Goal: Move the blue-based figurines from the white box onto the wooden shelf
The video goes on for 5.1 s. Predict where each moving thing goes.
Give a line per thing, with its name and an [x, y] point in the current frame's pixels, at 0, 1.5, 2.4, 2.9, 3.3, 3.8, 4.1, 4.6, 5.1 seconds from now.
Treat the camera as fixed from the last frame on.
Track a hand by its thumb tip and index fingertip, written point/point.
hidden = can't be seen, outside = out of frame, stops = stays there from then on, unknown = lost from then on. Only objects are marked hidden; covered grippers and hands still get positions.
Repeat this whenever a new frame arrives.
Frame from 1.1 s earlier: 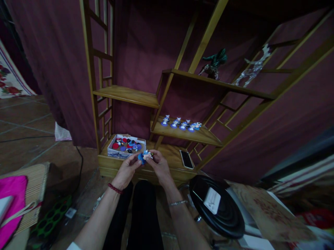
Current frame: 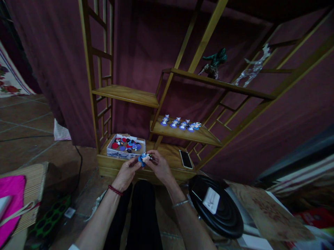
cow figurine with light blue base: [144, 159] [143, 161] [147, 158] [152, 159] [156, 160] [160, 158] [167, 157] [180, 154] [191, 149]
left hand: [142, 164]/[143, 157] [143, 166]/[142, 159] [145, 163]/[145, 156] [152, 163]/[153, 158] [155, 163]/[156, 158] [160, 161]/[160, 156] [168, 160]/[167, 157] [180, 155]/[180, 154] [190, 150]/[188, 148]
right hand: [146, 160]/[147, 155] [144, 161]/[144, 157] [148, 160]/[149, 153] [153, 160]/[153, 156] [156, 161]/[156, 156] [159, 164]/[161, 155] [165, 163]/[165, 158] [178, 160]/[178, 152] [189, 154]/[188, 148]

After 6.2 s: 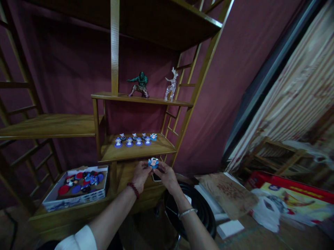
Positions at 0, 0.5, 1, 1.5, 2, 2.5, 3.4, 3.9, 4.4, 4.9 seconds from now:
cow figurine with light blue base: [153, 162] [157, 162] [160, 161] [163, 159] [166, 156] [166, 152] [164, 148] [162, 145] [160, 143] [159, 141]
left hand: [154, 166]/[150, 164] [157, 166]/[154, 163] [159, 165]/[158, 162] [159, 164]/[162, 161] [162, 160]/[166, 159] [162, 157]/[166, 156] [160, 152]/[164, 152] [159, 151]/[162, 150] stops
right hand: [153, 169]/[153, 162] [157, 168]/[157, 161] [160, 166]/[160, 160] [163, 164]/[163, 159] [166, 161]/[165, 155] [166, 157]/[166, 151] [164, 152]/[164, 148] [162, 150]/[162, 146] [161, 148]/[161, 144] [159, 146]/[160, 142]

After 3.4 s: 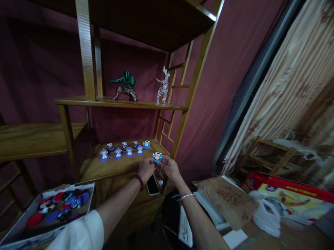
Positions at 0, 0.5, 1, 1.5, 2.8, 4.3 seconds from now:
cow figurine with light blue base: [157, 158] [155, 155] [153, 152] [152, 150] [150, 149] [149, 149]
left hand: [153, 164]/[158, 163] [151, 163]/[156, 160] [151, 163]/[155, 161] [151, 163]/[154, 159] [150, 160]/[152, 157] [150, 159]/[150, 156]
right hand: [158, 163]/[158, 157] [155, 160]/[156, 155] [154, 158]/[154, 152] [153, 156]/[153, 151] [151, 153]/[151, 149] [154, 153]/[150, 147]

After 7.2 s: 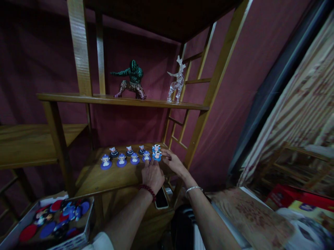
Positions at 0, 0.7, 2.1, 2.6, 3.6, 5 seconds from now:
left hand: [159, 169]/[158, 165] [162, 168]/[161, 163] [162, 168]/[161, 165] [162, 169]/[161, 165] [157, 183]/[162, 174] outside/[139, 229]

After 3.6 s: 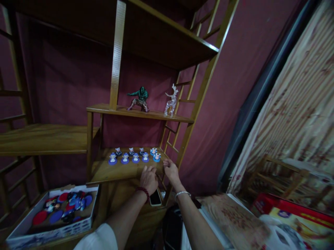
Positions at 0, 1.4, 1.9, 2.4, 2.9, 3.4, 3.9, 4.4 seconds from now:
left hand: [154, 176]/[157, 171] [132, 220]/[138, 208] [102, 239]/[109, 234] [74, 243]/[84, 236] [61, 236]/[73, 224] [57, 231]/[68, 221] [57, 227]/[65, 220] [58, 222]/[65, 220]
right hand: [166, 165]/[163, 161] [138, 198]/[134, 194] [111, 220]/[104, 216] [86, 229]/[78, 225] [75, 222]/[65, 221] [70, 219]/[62, 217] [69, 217]/[61, 215] [70, 216]/[64, 214]

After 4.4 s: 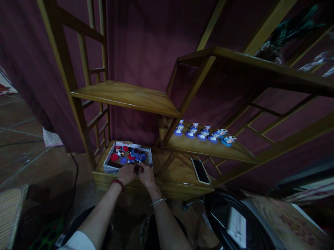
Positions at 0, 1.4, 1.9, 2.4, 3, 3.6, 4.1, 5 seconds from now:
left hand: [134, 170]/[136, 169] [132, 165]/[135, 164] [133, 166]/[136, 164] [126, 160]/[129, 157] [120, 157]/[120, 155] [123, 158]/[125, 154] [131, 161]/[134, 156] [129, 160]/[132, 157]
right hand: [142, 169]/[136, 165] [141, 168]/[137, 166] [138, 165]/[135, 165] [141, 164]/[138, 159] [140, 162]/[141, 155] [138, 162]/[135, 158] [137, 164]/[135, 158] [138, 160]/[133, 152]

